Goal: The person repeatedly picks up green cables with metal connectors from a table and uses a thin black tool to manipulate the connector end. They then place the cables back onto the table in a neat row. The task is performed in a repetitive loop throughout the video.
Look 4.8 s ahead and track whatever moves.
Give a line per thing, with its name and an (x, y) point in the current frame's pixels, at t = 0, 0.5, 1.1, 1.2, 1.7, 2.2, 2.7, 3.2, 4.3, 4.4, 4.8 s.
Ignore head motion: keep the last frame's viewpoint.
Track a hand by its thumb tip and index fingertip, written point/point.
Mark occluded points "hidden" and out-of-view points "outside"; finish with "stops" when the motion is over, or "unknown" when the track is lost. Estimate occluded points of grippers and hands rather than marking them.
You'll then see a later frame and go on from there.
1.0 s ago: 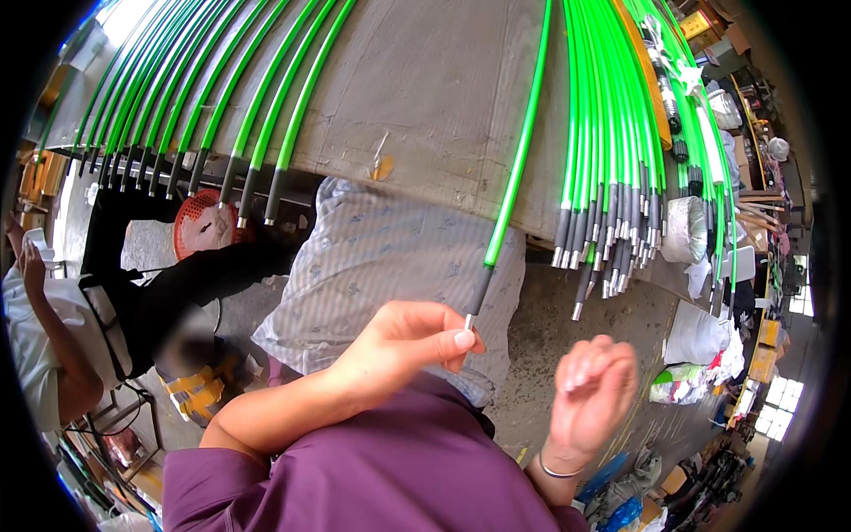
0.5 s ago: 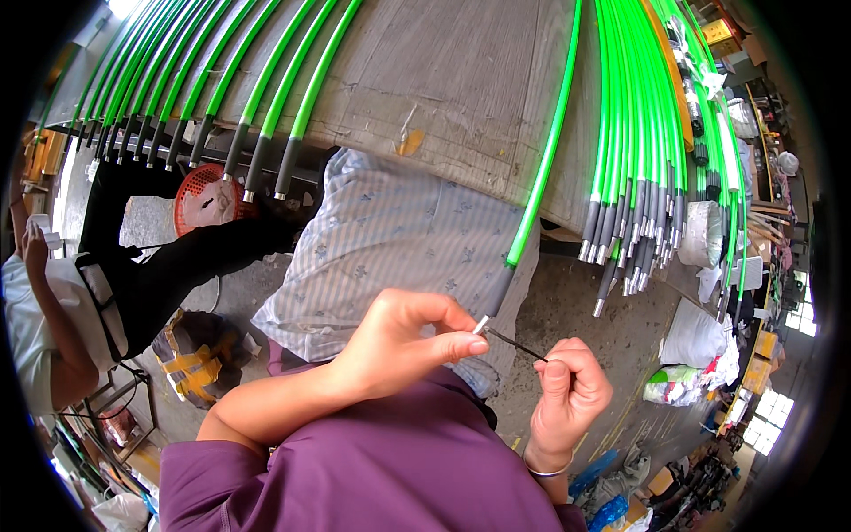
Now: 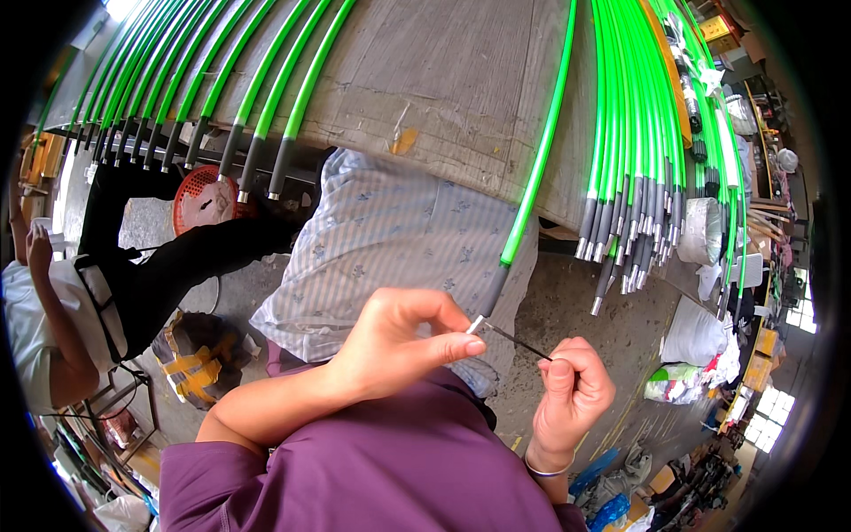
green cable with metal connector: (548, 141) (549, 142) (547, 146) (545, 147) (544, 147) (553, 155) (497, 138) (503, 137) hidden hidden (105, 54)
thin black tool: (521, 344) (517, 345) (516, 349) (513, 347) (515, 324) (527, 338) (538, 332) (556, 329) (542, 319) stops
left hand: (476, 348)/(462, 343) (477, 348)/(457, 342) (473, 348)/(461, 347) (473, 349)/(460, 348) (471, 343)/(470, 352) (525, 288)/(530, 282) (538, 288)/(540, 274) (535, 284)/(543, 274) (85, 140)/(97, 149) (68, 152)/(70, 159) (78, 138)/(74, 142)
right hand: (549, 356)/(548, 365) (539, 358)/(547, 365) (542, 360)/(546, 367) (538, 358)/(542, 365) (538, 340)/(535, 347) (513, 361)/(512, 343) (507, 337)/(501, 344) (522, 336)/(500, 354) (530, 353)/(496, 337) (526, 348)/(494, 335) (519, 344)/(491, 338)

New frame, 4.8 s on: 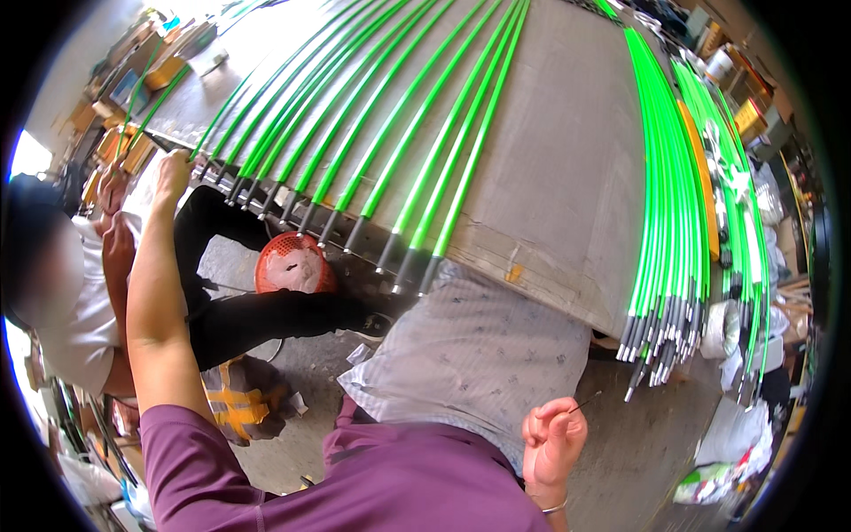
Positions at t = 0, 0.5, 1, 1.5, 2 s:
green cable with metal connector: (229, 100) (360, 86) stops
green cable with metal connector: (645, 193) (645, 193) (631, 245) (591, 260) (590, 258)
thin black tool: (582, 404) (588, 409) (598, 431) (585, 380) (574, 352)
left hand: (187, 165)/(181, 166) (308, 152)/(311, 124) (564, 372)/(588, 358) (523, 386)/(523, 396) (527, 403)/(526, 407)
right hand: (567, 417)/(544, 417) (558, 416)/(549, 419) (578, 437)/(570, 431) (553, 385)/(554, 380) (548, 365)/(543, 370)

